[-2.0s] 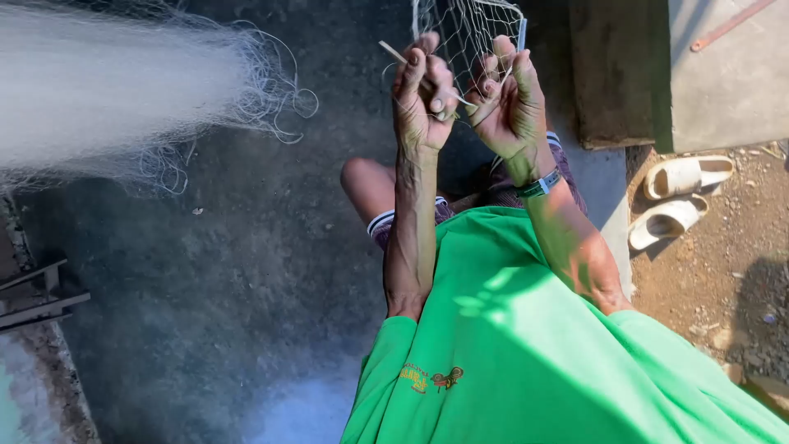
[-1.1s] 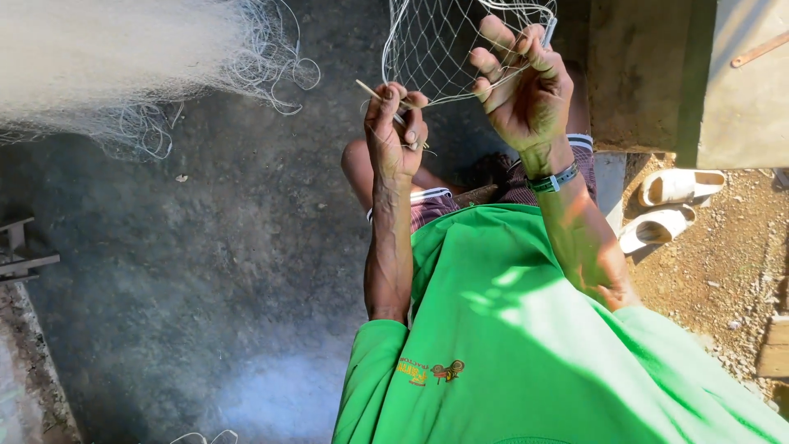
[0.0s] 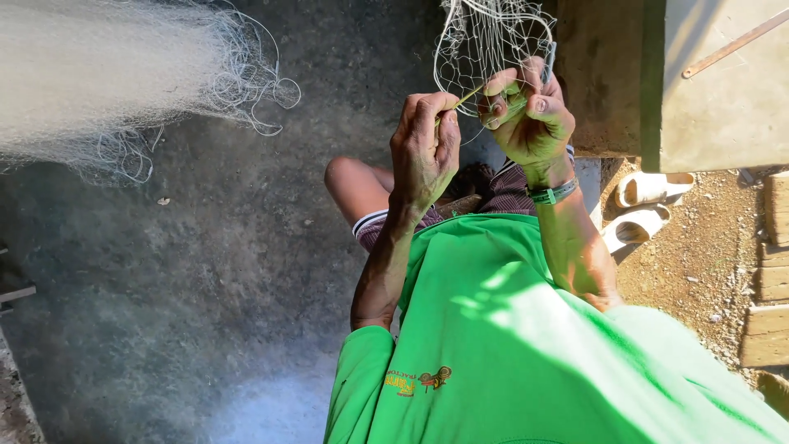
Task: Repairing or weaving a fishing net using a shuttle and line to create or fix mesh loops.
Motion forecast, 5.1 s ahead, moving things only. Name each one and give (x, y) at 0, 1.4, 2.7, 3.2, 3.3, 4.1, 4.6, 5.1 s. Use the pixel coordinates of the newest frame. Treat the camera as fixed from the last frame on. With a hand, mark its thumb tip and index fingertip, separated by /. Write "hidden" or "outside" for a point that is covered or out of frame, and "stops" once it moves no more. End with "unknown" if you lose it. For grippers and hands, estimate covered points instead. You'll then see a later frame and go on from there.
bamboo netting shuttle: (456, 105) (410, 95) (354, 109) (360, 117) (355, 124) (483, 75) (510, 85) (516, 139)
white fishing net with cord edge and sinker: (491, 49) (498, 51) (508, 40) (517, 28) (518, 29) (515, 30) (511, 22) (516, 23)
left hand: (445, 113)/(454, 101) (392, 109)/(398, 88) (329, 119)/(340, 105) (337, 143)/(342, 116) (333, 156)/(332, 125) (474, 74)/(477, 62) (514, 92)/(518, 71) (507, 117)/(501, 111)
right hand: (528, 103)/(533, 95) (541, 90)/(544, 85) (522, 76)/(543, 66) (516, 66)/(545, 63) (514, 66)/(544, 63) (507, 77)/(535, 74) (492, 71)/(523, 77) (518, 80)/(547, 71)

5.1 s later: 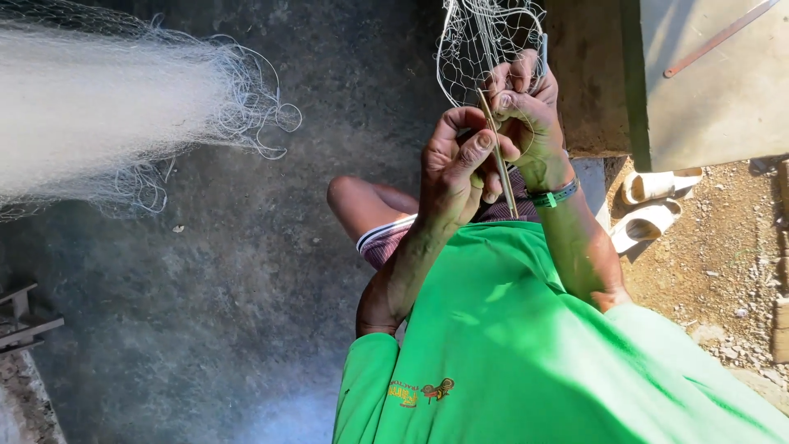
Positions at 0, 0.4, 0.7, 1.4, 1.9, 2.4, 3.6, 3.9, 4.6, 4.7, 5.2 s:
bamboo netting shuttle: (498, 154) (467, 148) (462, 150) (399, 256) hidden hidden (483, 112) (441, 182) (454, 107) (441, 98) (410, 250)
white fishing net with cord edge and sinker: (488, 44) (483, 55) (473, 66) (475, 62) (488, 58) (505, 54) (477, 49) (476, 49) (469, 55) stops
left hand: (486, 134)/(482, 128) (458, 142)/(447, 110) (452, 149)/(454, 138) (378, 274)/(389, 267) (508, 269)/(514, 258) (599, 240)/(620, 232) (476, 117)/(474, 101) (422, 208)/(432, 191) (445, 111)/(445, 98) (446, 112)/(444, 88) (425, 240)/(451, 224)
right hand: (495, 97)/(524, 86) (477, 104)/(510, 95) (468, 113)/(497, 103) (465, 105)/(497, 105) (480, 99)/(507, 79) (484, 114)/(522, 96) (465, 114)/(495, 85) (462, 101)/(492, 79) (462, 112)/(491, 88) (459, 113)/(488, 89) (453, 103)/(480, 88)

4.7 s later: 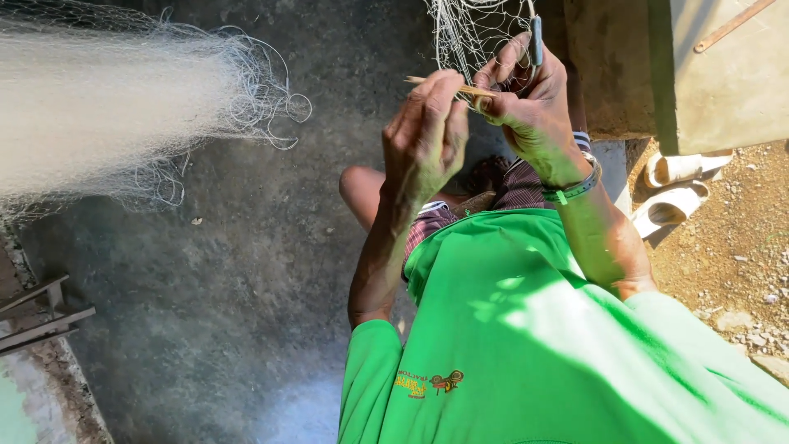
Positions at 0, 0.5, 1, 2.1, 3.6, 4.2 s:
bamboo netting shuttle: (454, 86) (424, 244) (465, 214) (459, 191) (446, 45) hidden
white fishing net with cord edge and sinker: (481, 37) (479, 39) (468, 55) (471, 34) (524, 37) (586, 30)
left hand: (459, 101)/(457, 76) (439, 234)/(465, 217) (452, 200)/(462, 199) (452, 200)/(459, 187) (433, 39)/(435, 31) unknown
right hand: (473, 101)/(503, 75) (467, 91)/(495, 74) (462, 106)/(485, 82) (485, 48)/(493, 55) (559, 63)/(560, 65) (528, 82)/(552, 62)

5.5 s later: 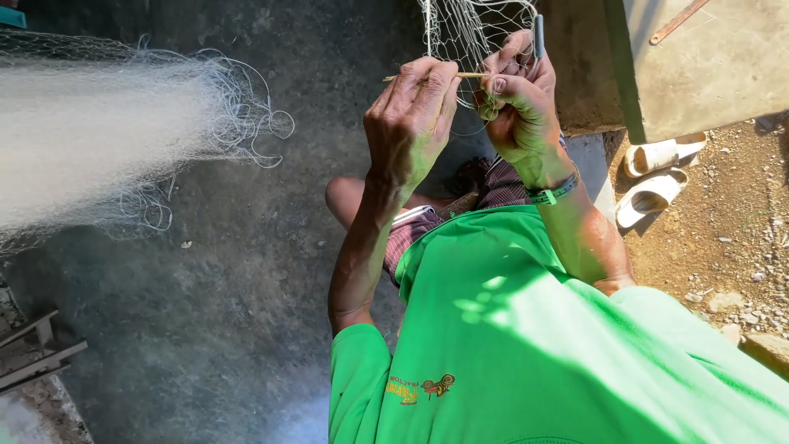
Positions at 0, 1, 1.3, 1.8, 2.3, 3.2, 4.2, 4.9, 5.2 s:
bamboo netting shuttle: (444, 75) (428, 137) (405, 168) (411, 183) (479, 199) (400, 195) (461, 97) (472, 121) (459, 219)
white fishing net with cord edge and sinker: (481, 37) (482, 35) (483, 34) (488, 40) (490, 46) (481, 42) (480, 46) (472, 39) (468, 53)
left hand: (456, 75)/(454, 66) (412, 147)/(415, 141) (384, 162)/(398, 158) (396, 176)/(408, 179) (464, 189)/(472, 189) (377, 180)/(388, 182) (445, 101)/(447, 86) (480, 133)/(480, 120) (435, 221)/(454, 215)
right hand: (486, 79)/(506, 57) (473, 78)/(501, 59) (476, 79)/(504, 57) (490, 73)/(515, 56) (495, 85)/(518, 62) (487, 75)/(508, 58) (501, 78)/(500, 61) (489, 84)/(487, 64) (495, 88)/(481, 63)

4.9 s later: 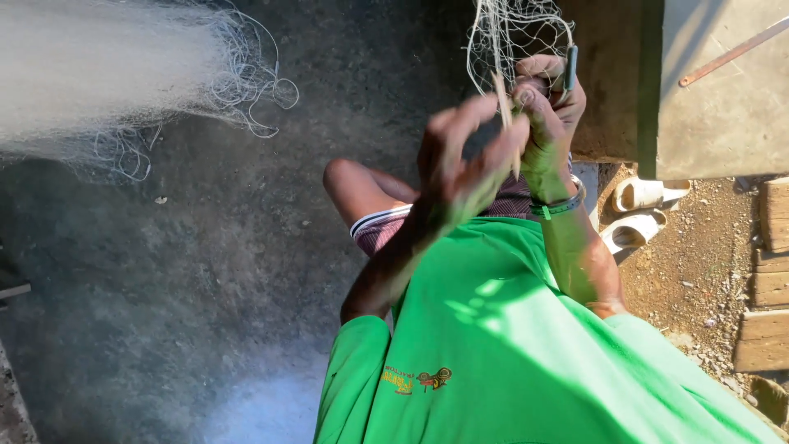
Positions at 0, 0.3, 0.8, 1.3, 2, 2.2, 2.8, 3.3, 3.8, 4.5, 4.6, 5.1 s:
bamboo netting shuttle: (507, 121) (474, 218) hidden hidden (556, 42) (510, 135) (575, 164) (524, 157) (566, 173) (461, 223) (460, 220) (453, 204)
white fishing net with cord edge and sinker: (518, 39) (509, 53) (492, 59) (511, 39) (555, 30) (566, 42) (541, 4) (523, 27) (538, 29) (502, 83) (503, 86) (498, 101)
thin rusty blade knife: (735, 51) (735, 51) (735, 51) (735, 51) (735, 51) (735, 51) (763, 39) (780, 31) (687, 70) (470, 159) (473, 165) (463, 164)
left hand: (510, 136)/(519, 122) (450, 216)/(469, 213) (497, 218)/(505, 202) (495, 205)/(502, 195) (520, 244)/(511, 231) (518, 231)/(511, 232) (625, 248)/(650, 246) (728, 41)/(730, 33) (756, 70)/outside (455, 160)/(467, 135) (473, 160)/(473, 140) (472, 177)/(464, 162)
right hand: (525, 88)/(525, 69) (529, 94)/(519, 66) (495, 80)/(493, 85) (526, 74)/(524, 72) (616, 54)/(598, 62) (630, 62)/(604, 65) (590, 31)/(578, 39) (589, 28)/(576, 34) (599, 42)/(587, 41) (563, 100)/(548, 97) (563, 110)/(549, 112) (545, 137)/(530, 133)

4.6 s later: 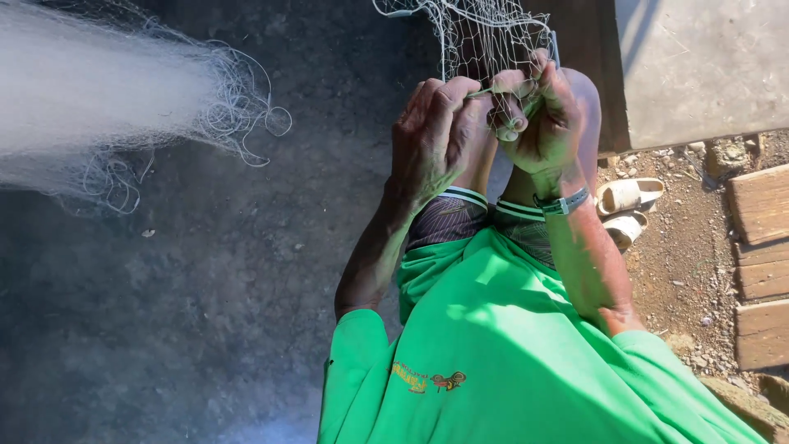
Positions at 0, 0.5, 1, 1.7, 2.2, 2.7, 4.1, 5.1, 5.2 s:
bamboo netting shuttle: (463, 186) (456, 169) (448, 152) (471, 55) hidden hidden (466, 58) hidden hidden
white fishing net with cord edge and sinker: (493, 52) (491, 62) (473, 65) (498, 44) (486, 36) (469, 43) (504, 14) (505, 28) (510, 29)
thin rusty blade knife: (478, 92) (472, 88) (464, 83) (499, 52) (484, 42) (475, 28) (528, 239) (517, 215) (517, 215)
left hand: (475, 105)/(474, 86) (478, 105)/(468, 102) (451, 100)/(445, 101) (478, 67)/(464, 90) (464, 59)/(459, 86) (459, 53)/(439, 83) (515, 253)/(517, 249) (467, 84)/(475, 69) (452, 87)/(462, 77)
right hand: (547, 70)/(536, 69) (535, 91)/(522, 88) (517, 79)/(508, 82) (533, 77)/(527, 77) (487, 91)/(507, 74) (478, 93)/(490, 77) (546, 33)/(542, 31) (548, 38)/(545, 35) (555, 39)/(551, 37)

